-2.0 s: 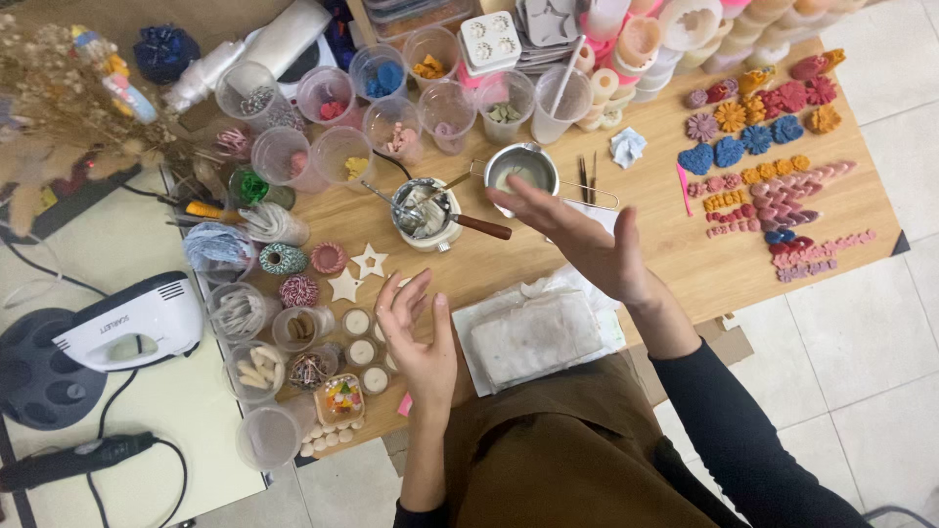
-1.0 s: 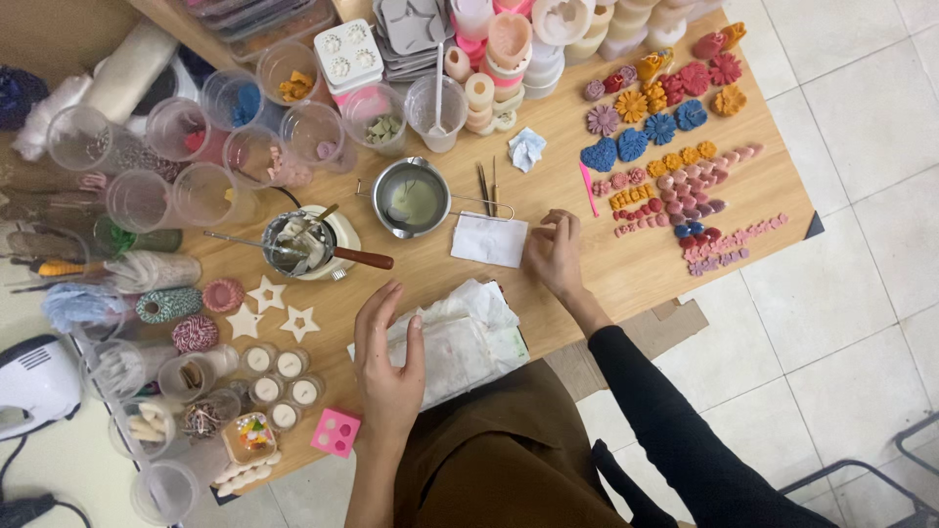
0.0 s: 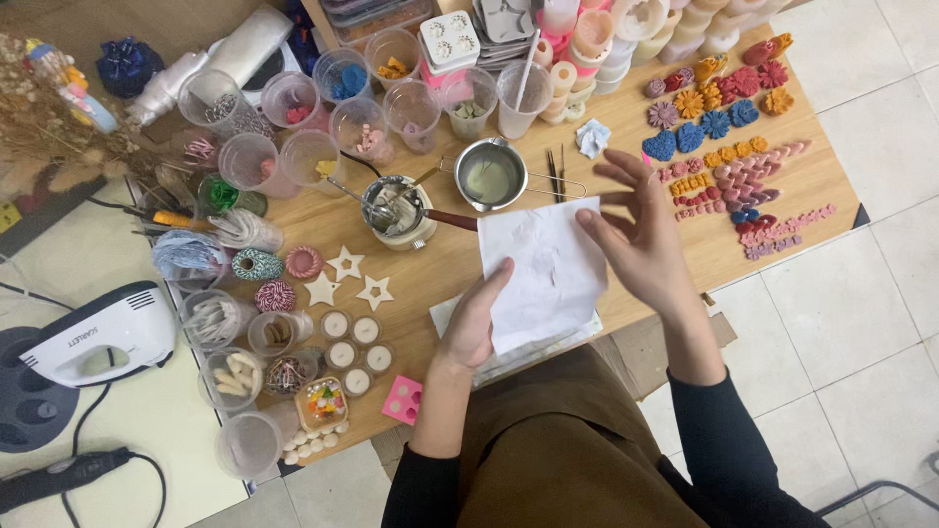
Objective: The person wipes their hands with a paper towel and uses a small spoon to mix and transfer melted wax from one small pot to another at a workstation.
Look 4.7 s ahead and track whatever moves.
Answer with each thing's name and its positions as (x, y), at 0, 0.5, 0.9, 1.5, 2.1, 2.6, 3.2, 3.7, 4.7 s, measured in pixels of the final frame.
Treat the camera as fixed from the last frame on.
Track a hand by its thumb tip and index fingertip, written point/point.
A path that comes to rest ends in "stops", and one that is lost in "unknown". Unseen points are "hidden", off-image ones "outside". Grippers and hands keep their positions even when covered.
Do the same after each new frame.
white paper towel: (541, 271) (495, 243) (478, 314) (455, 333) (368, 302) (436, 289) (462, 272) (446, 310) (433, 303)
left hand: (505, 267)/(528, 253) (460, 241)/(503, 220) (450, 259)/(461, 299) (403, 283)/(413, 308) (244, 276)/(304, 249) (390, 263)/(430, 231) (415, 264)/(452, 237) (410, 257)/(424, 292) (330, 258)/(393, 283)
right hand: (584, 218)/(610, 152) (454, 353)/(477, 243) (452, 374)/(483, 353) (510, 286)/(440, 322) (555, 306)/(476, 249) (437, 395)/(410, 313) (437, 402)/(413, 314) (500, 250)/(456, 240) (455, 288)/(453, 267)

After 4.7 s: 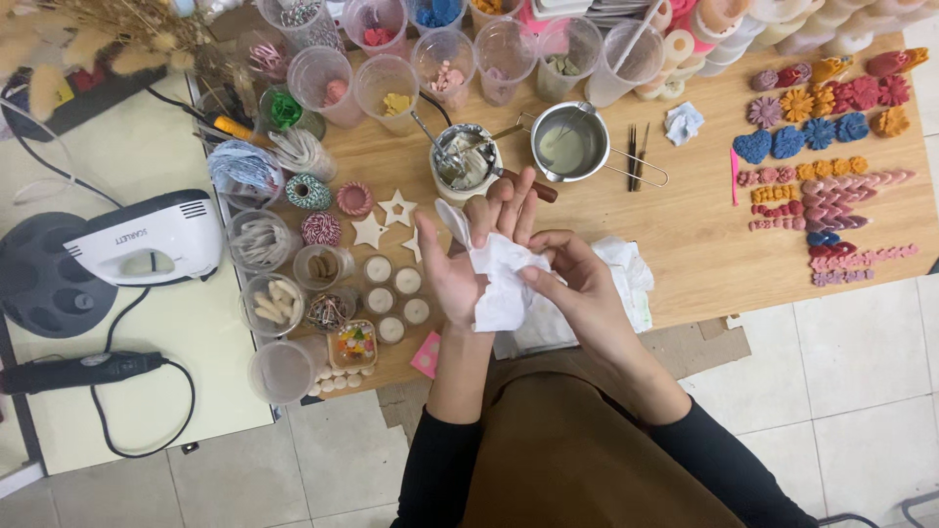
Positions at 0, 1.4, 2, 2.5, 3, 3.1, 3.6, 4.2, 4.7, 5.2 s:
white paper towel: (500, 279) (559, 300) (574, 376) (621, 233) (543, 330) (549, 350) (546, 362) (550, 272) (574, 268) (592, 265)
left hand: (408, 212)/(470, 252) (575, 423)/(587, 284) (563, 437)/(568, 334) (492, 308)/(434, 194) (546, 308)/(510, 194) (568, 349)/(569, 259) (555, 365)/(541, 251) (565, 283)/(506, 194) (480, 261)/(483, 234) (545, 241)/(570, 225)
right hand: (530, 268)/(529, 245) (560, 324)/(564, 296) (564, 369)/(571, 371) (634, 234)/(607, 237) (538, 347)/(528, 332) (539, 339)/(538, 342) (541, 356)/(554, 358) (572, 277)/(550, 260) (720, 238)/(704, 258) (599, 253)/(594, 253)

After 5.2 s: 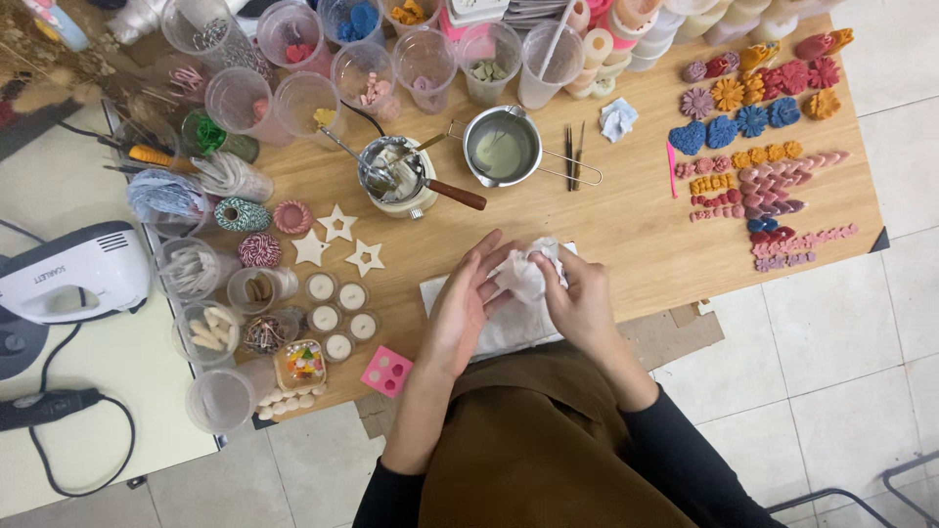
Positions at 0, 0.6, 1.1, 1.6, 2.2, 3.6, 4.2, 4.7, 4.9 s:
white paper towel: (528, 273) (494, 269) (654, 191) hidden hidden (650, 104) stops
white paper towel: hidden hidden hidden hidden hidden (19, 370) (433, 276) (622, 257) (633, 225)
left hand: (474, 254)/(504, 235) (464, 264)/(481, 247) (476, 278)/(521, 271) (343, 338)/(364, 307) outside/(85, 472) (3, 412)/(34, 397) (397, 298)/(398, 265) (524, 265)/(530, 244) (517, 269)/(522, 251)
right hand: (531, 261)/(528, 261) (523, 270)/(517, 246) (667, 169)/(645, 182) (624, 104)/(637, 102) (129, 204)/(112, 160) (56, 358)/(62, 325) (480, 271)/(462, 256) (634, 247)/(646, 236) (642, 201)/(615, 166)

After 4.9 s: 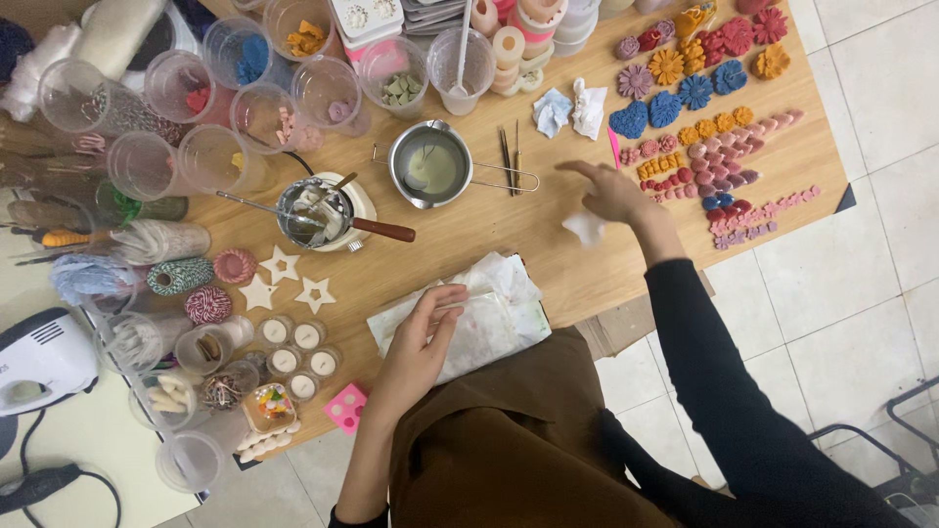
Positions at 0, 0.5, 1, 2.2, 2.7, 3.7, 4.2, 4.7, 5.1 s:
white paper towel: (585, 226) (552, 183) hidden (532, 145) (473, 225) (406, 265) (360, 292) (381, 329) (244, 358)
black tweezers: (506, 160) (506, 160) (506, 160) (516, 103) (421, 205) (317, 242) (236, 271) (265, 324) outside
small metal pot with wooden handle: (314, 213) (314, 213) (314, 213) (314, 213) (315, 196) (342, 207) stops
left hand: (455, 313)/(461, 291) (420, 331)/(425, 308) (411, 333)/(415, 312) (393, 323)/(401, 304) (419, 235)/(428, 220) unknown
right hand: (592, 200)/(560, 168) (542, 151)/(512, 147) (539, 119)/(536, 87) (539, 125)/(551, 117) (474, 211)/(478, 218) unknown

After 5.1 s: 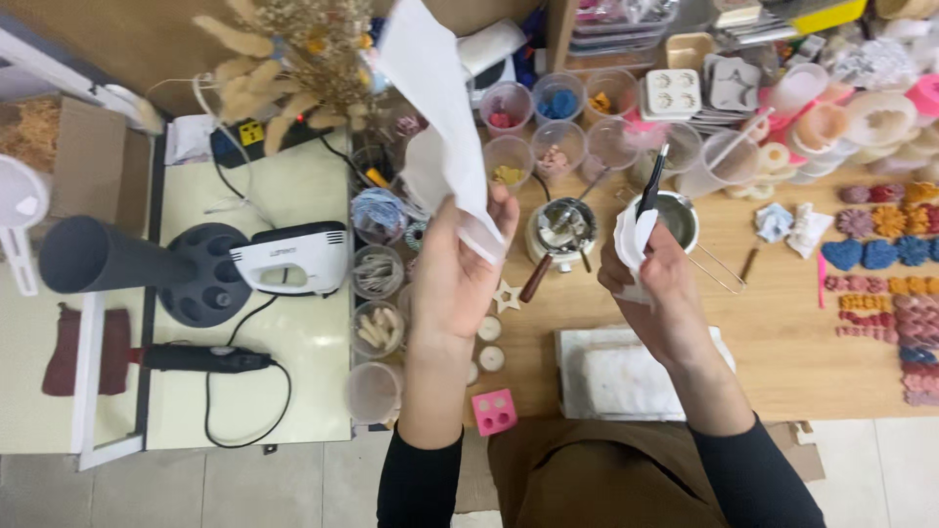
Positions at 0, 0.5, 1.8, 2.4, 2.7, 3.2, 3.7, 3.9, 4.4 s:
white paper towel: (634, 245) (812, 272) (741, 316) (654, 308) (619, 298) (629, 299) (668, 255) (661, 254) (636, 251)
white paper towel: (443, 125) (665, 256) (665, 344) (595, 292) (574, 278) (597, 280) stops
black tweezers: (651, 185) (854, 226) (739, 274) (664, 276) (642, 275) (645, 271) (649, 236) (646, 229) (624, 211)
small metal pot with wooden handle: (563, 229) (563, 229) (563, 229) (563, 229) (563, 229) (579, 224) stops
left hand: (470, 198)/(477, 175) (646, 309)/(627, 275) (646, 330)/(639, 319) (519, 276)/(528, 276) (559, 282)/(537, 280) (601, 283)/(593, 288) (610, 272)/(618, 281) (610, 271)/(618, 282) (604, 273)/(609, 283)
right hand: (659, 260)/(622, 245) (742, 280)/(782, 265) (694, 327)/(704, 311) (626, 306)/(630, 298) (597, 295)/(600, 290) (613, 300)/(610, 298) (665, 254)/(669, 260) (668, 241)/(667, 246) (640, 228)/(632, 236)

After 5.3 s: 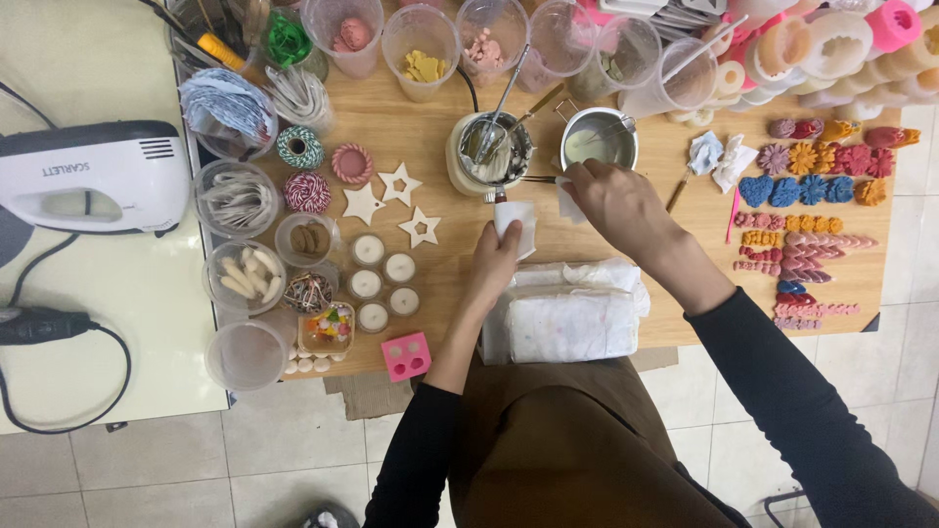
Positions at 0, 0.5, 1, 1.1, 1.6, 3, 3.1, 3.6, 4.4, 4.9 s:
white paper towel: (569, 201) (553, 192) hidden hidden hidden (561, 159) (567, 156) (542, 170) (560, 162) (549, 185)
black tweezers: (541, 179) (529, 172) (525, 173) (525, 175) (519, 179) (524, 146) (530, 138) (510, 154) (524, 155) (520, 169)
right hand: (568, 188)/(576, 180) (555, 182)/(557, 176) (568, 189)/(558, 177) (568, 189)/(558, 179) (563, 194)/(554, 183) (549, 136)/(547, 129) (553, 137)/(550, 127) (535, 152)/(543, 148) (544, 144)/(539, 136) (537, 165)/(550, 161)

